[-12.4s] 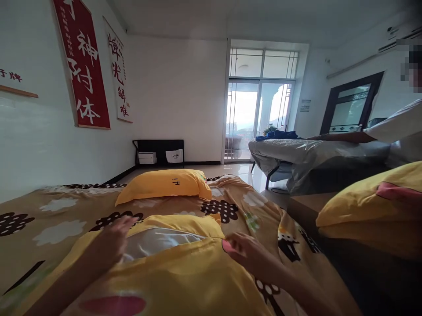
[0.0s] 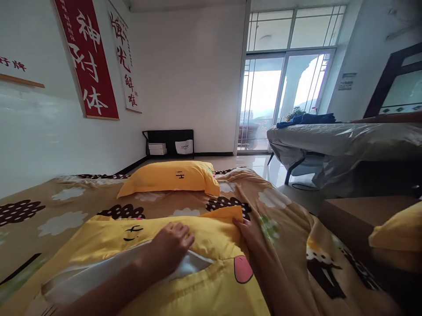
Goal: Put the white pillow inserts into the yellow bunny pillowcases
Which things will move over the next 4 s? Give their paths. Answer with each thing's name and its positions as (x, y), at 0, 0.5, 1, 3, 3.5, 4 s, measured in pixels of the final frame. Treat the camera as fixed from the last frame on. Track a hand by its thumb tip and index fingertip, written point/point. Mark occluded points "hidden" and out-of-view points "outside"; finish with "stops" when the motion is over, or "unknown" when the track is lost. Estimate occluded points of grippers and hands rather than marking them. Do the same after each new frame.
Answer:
yellow bunny pillowcase: (158, 268) (155, 254) (157, 229) (150, 253) (144, 264) (131, 274)
white pillow insert: (115, 274) (112, 276) (107, 264) hidden (148, 230) (120, 243)
left hand: (181, 244)/(185, 244) (188, 270)/(187, 277) (182, 246)/(195, 234) unknown
right hand: (232, 219)/(231, 221) (234, 217)/(231, 220) (218, 175)/(216, 175) (225, 230)/(228, 231) (248, 253)/(248, 248) (214, 252)/(207, 229)

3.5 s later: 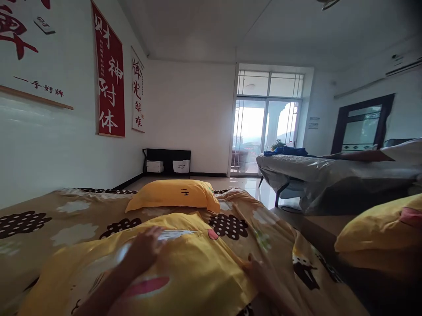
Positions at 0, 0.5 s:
white pillow insert: (165, 237) (150, 243)
left hand: (161, 237)/(163, 230) (180, 255)/(174, 261)
right hand: (248, 262)/(247, 259) (223, 255)/(216, 236)

